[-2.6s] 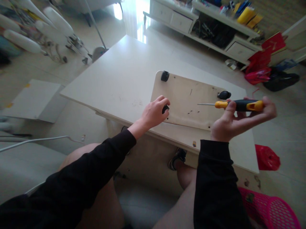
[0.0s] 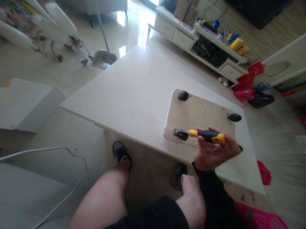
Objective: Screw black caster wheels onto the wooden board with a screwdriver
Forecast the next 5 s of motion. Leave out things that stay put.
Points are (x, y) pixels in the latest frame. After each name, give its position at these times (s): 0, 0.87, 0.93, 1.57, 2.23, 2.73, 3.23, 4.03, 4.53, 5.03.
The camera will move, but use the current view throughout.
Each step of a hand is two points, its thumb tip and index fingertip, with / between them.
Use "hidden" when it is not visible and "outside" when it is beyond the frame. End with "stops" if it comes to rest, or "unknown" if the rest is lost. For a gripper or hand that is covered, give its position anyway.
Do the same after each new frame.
yellow and black screwdriver: (201, 135) (203, 135) (202, 135) (202, 136) (201, 136) (200, 134) (200, 133) (205, 130) stops
left hand: (195, 201)/(200, 195) (198, 205)/(201, 196) (198, 206)/(201, 197) (199, 202)/(202, 196) (200, 202)/(202, 195) (200, 201)/(197, 189) (202, 205)/(204, 196) (173, 135)/(174, 136) (172, 134)/(176, 131) (173, 133)/(177, 131)
right hand: (194, 136)/(227, 135) (194, 138)/(228, 138) (194, 138)/(228, 138) (195, 138)/(227, 136) (194, 139)/(225, 136) (196, 140)/(221, 135) (199, 139)/(222, 134) (205, 136)/(228, 130) (205, 133)/(226, 125) (204, 134)/(225, 127)

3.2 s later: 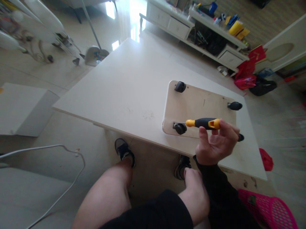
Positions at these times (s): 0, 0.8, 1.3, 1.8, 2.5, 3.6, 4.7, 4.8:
yellow and black screwdriver: (198, 123) (203, 120) (204, 118) (203, 119) (203, 120) (199, 119) (203, 120) (204, 120)
left hand: (204, 194)/(207, 185) (172, 128)/(173, 129) (171, 127)/(175, 124) (172, 127)/(176, 124) (176, 128)/(179, 127) unknown
right hand: (198, 129)/(221, 122) (204, 126)/(227, 118) (204, 123)/(225, 112) (203, 124)/(224, 114) (200, 123)/(223, 114) (197, 123)/(215, 110) (201, 122)/(224, 108) (207, 124)/(227, 109)

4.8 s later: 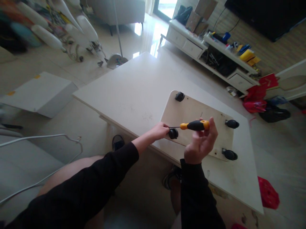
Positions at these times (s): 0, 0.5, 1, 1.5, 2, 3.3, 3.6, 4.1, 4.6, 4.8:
right hand: (194, 131)/(211, 119) (188, 129)/(208, 119) (192, 129)/(212, 120) (195, 131)/(210, 121) (189, 130)/(210, 119) (191, 129)/(210, 119) (186, 127)/(208, 121) (189, 128)/(210, 121) (190, 129)/(209, 122) (186, 127)/(209, 123)

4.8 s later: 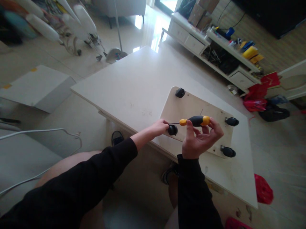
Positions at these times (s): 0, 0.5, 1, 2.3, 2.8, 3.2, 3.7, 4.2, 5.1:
yellow and black screwdriver: (191, 122) (192, 121) (191, 122) (192, 125) (190, 122) (190, 121) (193, 122) (196, 122) (240, 130)
right hand: (186, 123)/(209, 119) (189, 125)/(212, 117) (190, 125)/(211, 117) (188, 123)/(213, 115) (189, 126)/(208, 119) (193, 127)/(211, 118) (195, 128)/(212, 121) (198, 129)/(216, 122) (233, 135)/(272, 132)

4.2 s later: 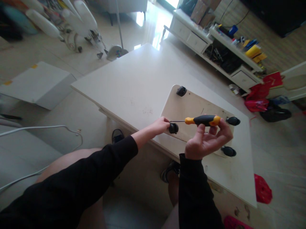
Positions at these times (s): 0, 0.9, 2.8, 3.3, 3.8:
yellow and black screwdriver: (197, 120) (242, 129) (212, 126) (205, 123) hidden
black caster wheel: (174, 128) (174, 128) (173, 128) (171, 126) (164, 117)
left hand: (169, 127)/(171, 125) (169, 127)/(171, 125) (170, 127)/(170, 124) (173, 130)/(171, 123) (164, 119)/(164, 114)
right hand: (199, 128)/(218, 120) (235, 134)/(275, 131) (219, 126)/(236, 122) (209, 124)/(227, 120) unknown

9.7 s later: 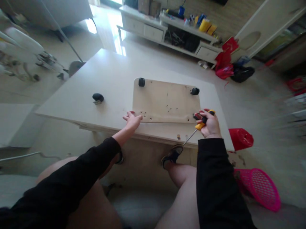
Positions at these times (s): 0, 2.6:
yellow and black screwdriver: (200, 125) (168, 137)
wooden board: (166, 102) (153, 96)
right hand: (205, 107)/(204, 107) (167, 121)/(166, 124)

